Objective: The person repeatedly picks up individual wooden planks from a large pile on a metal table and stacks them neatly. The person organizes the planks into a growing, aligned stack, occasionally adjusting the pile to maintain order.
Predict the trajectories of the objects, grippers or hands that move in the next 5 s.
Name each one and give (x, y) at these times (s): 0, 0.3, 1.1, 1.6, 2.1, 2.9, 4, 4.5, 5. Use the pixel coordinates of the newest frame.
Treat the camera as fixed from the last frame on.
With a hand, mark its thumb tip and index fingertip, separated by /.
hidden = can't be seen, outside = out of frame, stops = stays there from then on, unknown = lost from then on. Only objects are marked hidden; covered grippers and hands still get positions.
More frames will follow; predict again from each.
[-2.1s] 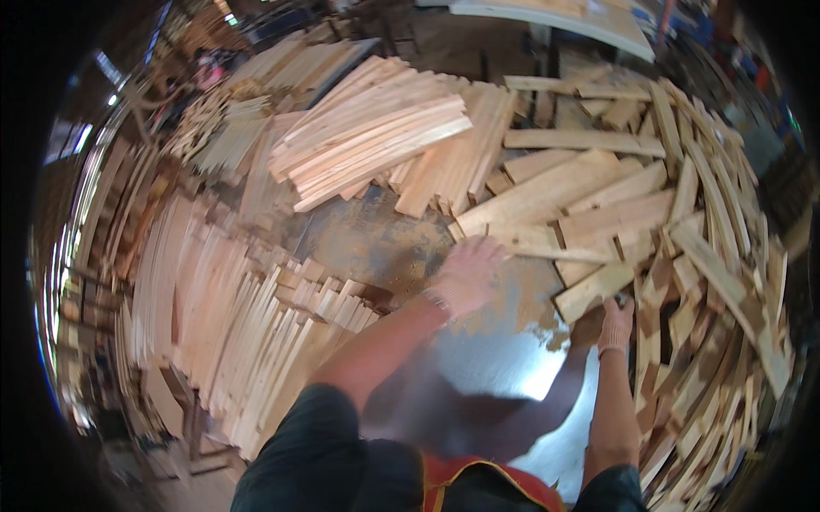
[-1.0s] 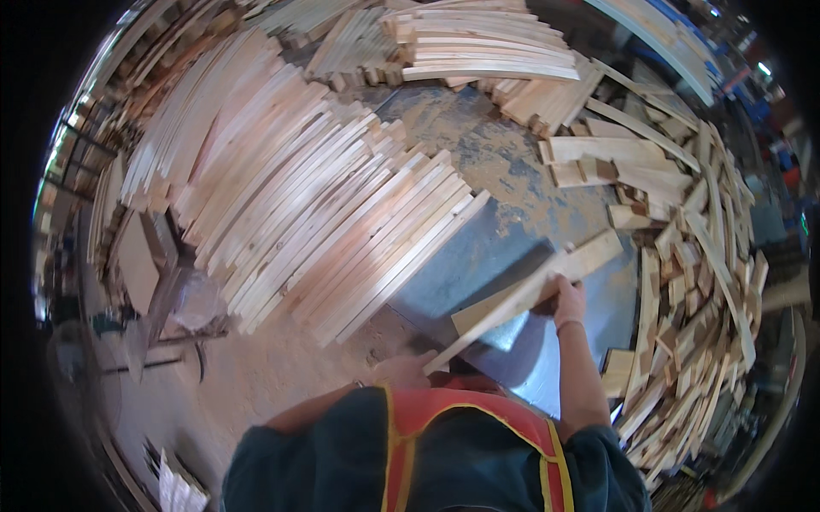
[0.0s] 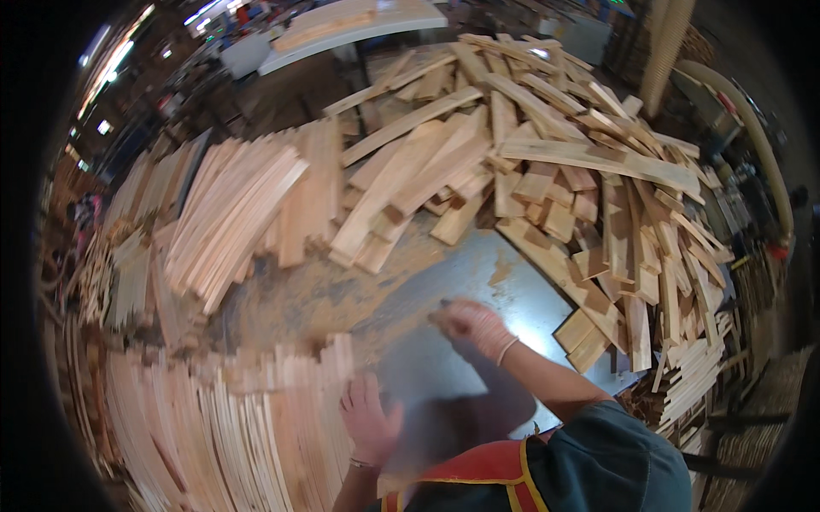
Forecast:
pale wooden plank: (553, 275) (555, 260) (425, 345) (355, 422) hidden hidden hidden hidden hidden
long tan wooden plank: hidden hidden hidden (639, 300) (639, 300) (651, 330) (493, 361) (384, 388) hidden
long pale wooden plank: hidden hidden hidden hidden (737, 251) (702, 234) (378, 415) (371, 410) hidden
wide wooden plank: hidden hidden hidden hidden hidden hidden (471, 294) (474, 279) (446, 377)
left hand: (396, 405)/(369, 377) (418, 251)/(402, 209) (449, 447)/(426, 428) (413, 465)/(383, 436) (666, 315)/(695, 285) (667, 215)/(666, 207) (407, 481)/(377, 461) (407, 457)/(373, 450) (406, 456)/(377, 442)
right hand: (450, 318)/(449, 322) (525, 226)/(525, 231) (415, 354)/(433, 338) (405, 435)/(400, 427) (676, 325)/(683, 315) (666, 369)/(660, 353) (504, 416)/(497, 399) (444, 330)/(457, 315) (425, 404)/(426, 396)

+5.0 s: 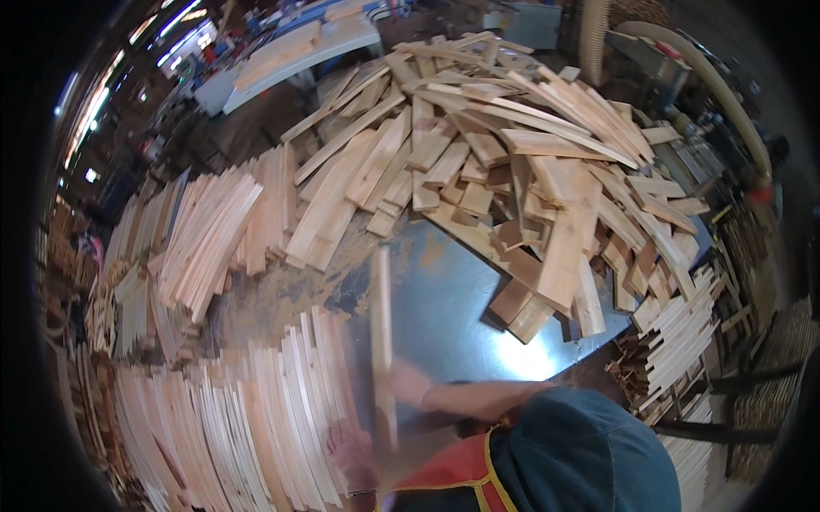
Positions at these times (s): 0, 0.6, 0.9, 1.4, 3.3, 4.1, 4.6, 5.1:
wide wooden plank: (383, 348) (365, 397) hidden hidden hidden hidden hidden hidden
bundle of wooden planks: (557, 115) (557, 115) (557, 115) (559, 134) (361, 315) (424, 350) (405, 365) (411, 369)
left hand: (369, 434)/(344, 422) (373, 392)/(348, 364) (613, 172)/(603, 161) (581, 124)/(576, 122) (281, 356)/(269, 346) (362, 409)/(347, 386) (343, 502)/(322, 511) (382, 452)/(362, 444)
right hand: (381, 381)/(384, 376) (625, 292)/(597, 271) (664, 181)/(669, 170) (627, 105)/(631, 98) (295, 310)/(295, 337) (458, 339)/(463, 318) (410, 375)/(420, 345) (413, 349)/(425, 307)

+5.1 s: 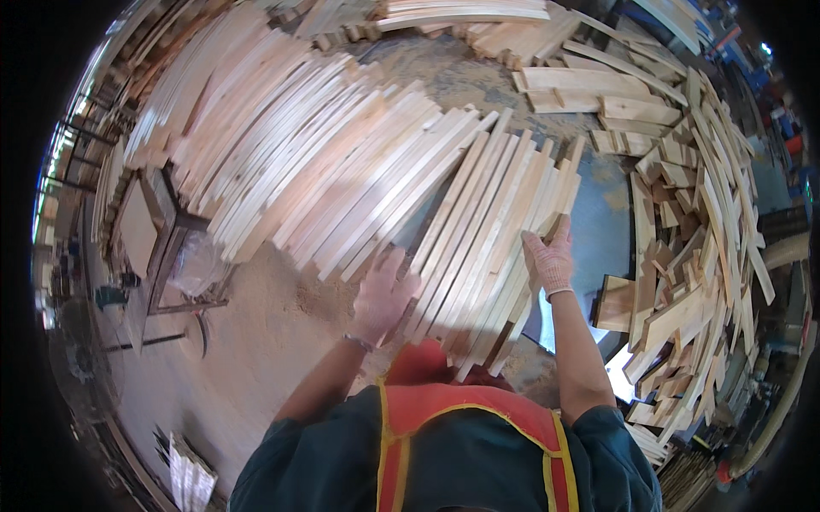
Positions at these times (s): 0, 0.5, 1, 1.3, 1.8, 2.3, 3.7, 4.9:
bundle of wooden planks: (484, 243) (514, 221) (574, 96) (476, 234) (460, 238) (466, 234) (429, 511) outside
left hand: (423, 276)/(405, 252) (493, 199)/(469, 191) (481, 123)/(492, 95) (408, 229)/(424, 205) (304, 277)/(303, 268) (332, 308)/(334, 304) (389, 468)/(403, 455) outside
right hand: (530, 232)/(566, 219) (561, 210)/(561, 211) (639, 201)/(665, 165) (532, 289)/(540, 269) (507, 286)/(521, 264) (546, 253)/(559, 243) outside outside

